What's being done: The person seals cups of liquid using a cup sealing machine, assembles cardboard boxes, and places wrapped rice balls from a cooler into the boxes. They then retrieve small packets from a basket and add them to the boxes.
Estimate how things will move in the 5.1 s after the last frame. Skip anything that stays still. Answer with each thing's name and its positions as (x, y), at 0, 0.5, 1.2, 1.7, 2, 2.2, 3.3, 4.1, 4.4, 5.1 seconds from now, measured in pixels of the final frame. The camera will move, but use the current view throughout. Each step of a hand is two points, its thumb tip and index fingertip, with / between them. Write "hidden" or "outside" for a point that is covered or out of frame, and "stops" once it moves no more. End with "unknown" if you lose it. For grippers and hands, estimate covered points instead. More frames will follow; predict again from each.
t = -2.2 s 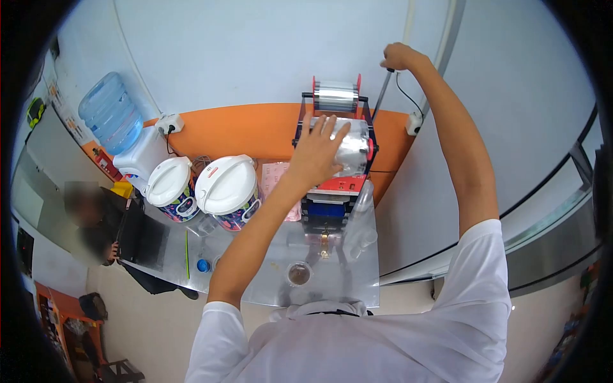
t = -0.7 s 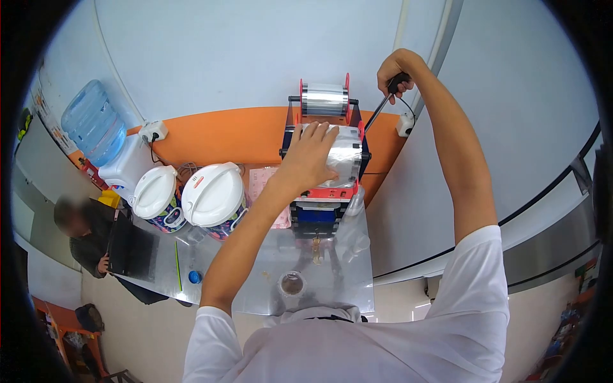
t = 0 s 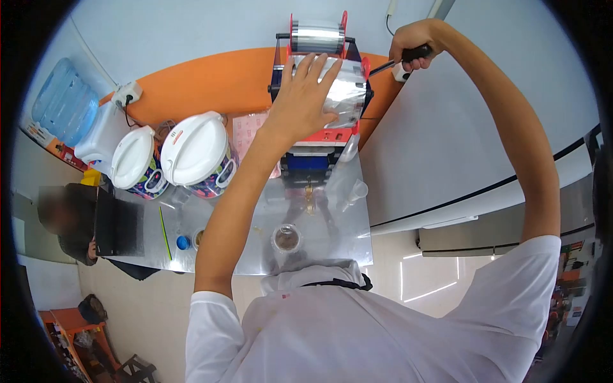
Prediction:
sealer lever with black grip: (395, 62) (396, 81) (382, 122) (379, 130) (379, 131) (378, 129) (379, 129) (379, 128) (379, 128) (384, 132)
right hand: (399, 63)/(401, 66) (398, 79)/(396, 81) (384, 129)/(384, 119) (381, 137)/(382, 126) (383, 136)/(383, 127) (382, 137)/(382, 127) (384, 139)/(383, 131) (384, 139)/(383, 130) (385, 138)/(384, 129) (389, 136)/(390, 125)

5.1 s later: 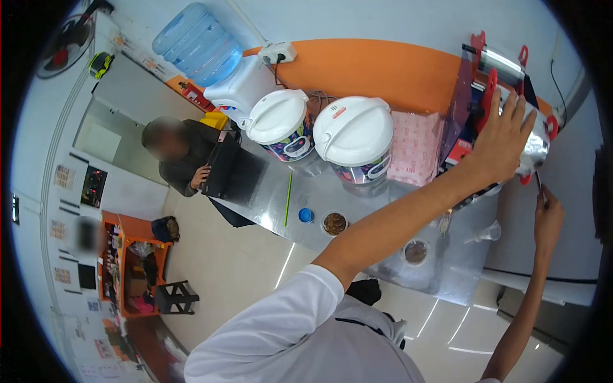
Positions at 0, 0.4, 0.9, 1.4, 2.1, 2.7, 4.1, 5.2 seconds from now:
sealer lever with black grip: (541, 190) (540, 188) (540, 196) (540, 188) (544, 195) (573, 155) (572, 123) (572, 123)
sliding metal cup tray: hidden hidden hidden hidden hidden hidden (460, 176) (458, 196)
left hand: (521, 161)/(531, 112) (526, 167)/(532, 113) (521, 157)/(532, 113) (520, 158)/(531, 111) (522, 161)/(535, 114) (521, 162)/(542, 120) (518, 153)/(541, 111) (517, 171)/(549, 143)
right hand: (544, 196)/(547, 184) (545, 193)/(549, 184) (541, 194)/(544, 191) (544, 193)/(547, 188) (545, 198)/(547, 189) (568, 144)/(571, 148) (469, 183)/(470, 183) (461, 222)/(459, 224)

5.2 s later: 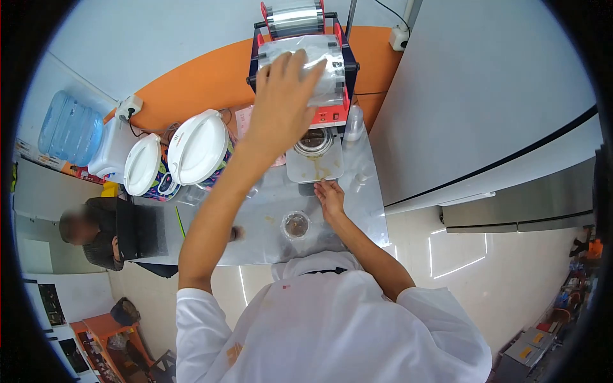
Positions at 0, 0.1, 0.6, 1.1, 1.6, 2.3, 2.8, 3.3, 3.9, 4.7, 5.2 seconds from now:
clear plastic cup of brown liquid: (312, 139) (312, 139) (312, 139) (312, 139) (312, 139) (291, 139) (281, 139) (274, 137) (272, 143) (249, 168) (222, 170)
left hand: (313, 106)/(327, 58) (312, 90)/(324, 38) (314, 92)/(322, 45) (316, 129)/(325, 89) (315, 81)/(308, 29) (310, 141)/(312, 105) (285, 153)/(299, 157) (288, 144)/(304, 145) (283, 141)/(302, 140) (288, 178)/(270, 146) (229, 173)/(229, 148)
right hand: (323, 178)/(323, 181) (323, 179)/(323, 182) (325, 186)/(325, 188) (327, 189)/(326, 190) (332, 211)/(335, 203) (321, 158)/(322, 144) (309, 156)/(311, 136) (305, 160)/(309, 135) (302, 164)/(303, 129) (282, 184)/(273, 144) (268, 150)/(249, 155)

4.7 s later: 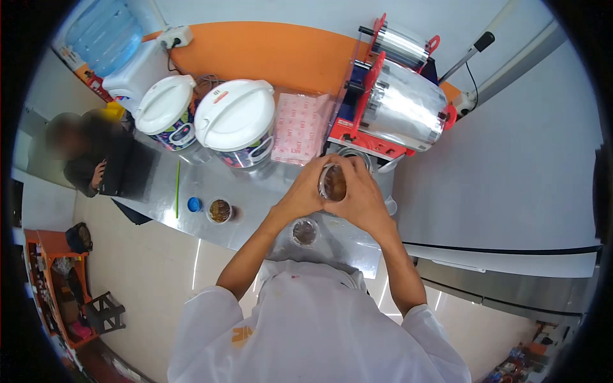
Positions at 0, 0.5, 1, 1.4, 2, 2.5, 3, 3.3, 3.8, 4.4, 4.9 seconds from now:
clear plastic cup of brown liquid: (333, 183) (298, 166) (288, 166) (270, 155) (269, 189) stops
clear plastic cup of brown liquid: (219, 211) (219, 211) (219, 211) (219, 211) (219, 211) (219, 212) (318, 180) (362, 164) (353, 164) (350, 165) (356, 167)
left hand: (337, 195)/(336, 158) (283, 166)/(303, 144) (276, 159)/(294, 152) (288, 170)/(267, 141) (281, 196)/(261, 181) (264, 253)/(249, 238) (273, 227)/(273, 217) (325, 187)/(317, 177) (330, 191)/(323, 188) (331, 193)/(328, 188) (351, 161)/(351, 140)
right hand: (334, 201)/(342, 159) (323, 156)/(300, 151) (315, 146)/(287, 142) (333, 175)/(309, 176) (256, 232)/(249, 209) (225, 224)/(209, 201) (311, 203)/(319, 162) (352, 179)/(372, 148) (342, 170)/(370, 158) (342, 173)/(367, 162) (352, 221)/(348, 223)

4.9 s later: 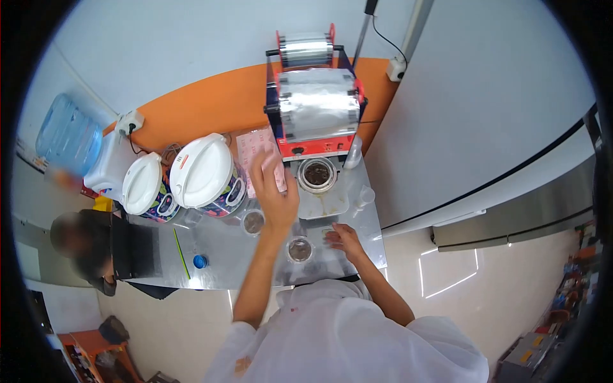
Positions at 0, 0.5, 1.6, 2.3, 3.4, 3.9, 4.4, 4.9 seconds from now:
sealer lever with black grip: (364, 29) (364, 29) (364, 29) (364, 29) (368, 34) (370, 38) (383, 67) (383, 70)
sliding metal cup tray: (320, 189) (319, 187) (312, 163) hidden hidden hidden hidden hidden
left hand: (291, 171)/(280, 154) (323, 122)/(333, 69) (327, 107)/(329, 60) (332, 131)/(333, 80) (325, 117)/(320, 79) (330, 122)/(326, 70) (330, 128)/(331, 67) (329, 124)/(331, 68)
right hand: (335, 222)/(334, 226) (324, 211)/(322, 212) (308, 176)/(307, 178) outside (368, 22)/(380, 21) (375, 30)/(381, 31) (393, 73)/(398, 74) (391, 74)/(397, 70)

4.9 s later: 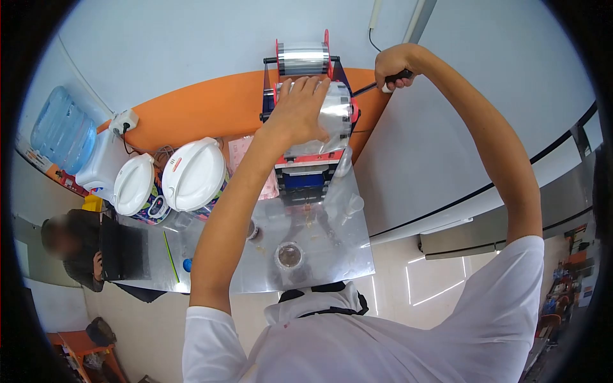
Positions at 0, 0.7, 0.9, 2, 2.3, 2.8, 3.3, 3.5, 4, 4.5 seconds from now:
sealer lever with black grip: (377, 83) (376, 120) (374, 128) (370, 150) (374, 146) (375, 146) (367, 148) (360, 151) (361, 151) (369, 148)
large roll of sealing film: (314, 115) (314, 117) (315, 119) (318, 115) (323, 109) (327, 108) (326, 108) (328, 106) (327, 106) (323, 110)
left hand: (323, 134)/(328, 79) (323, 132)/(327, 82) (323, 133)/(326, 85) (325, 136)/(323, 88) (335, 133)/(327, 86) stops
right hand: (384, 88)/(391, 84) (385, 126)/(382, 125) (383, 135)/(380, 127) (376, 158)/(372, 144) (380, 156)/(377, 141) (381, 154)/(380, 138) (372, 158)/(374, 144) (363, 160)/(366, 145) (358, 159)/(366, 144) (362, 154)/(370, 126)

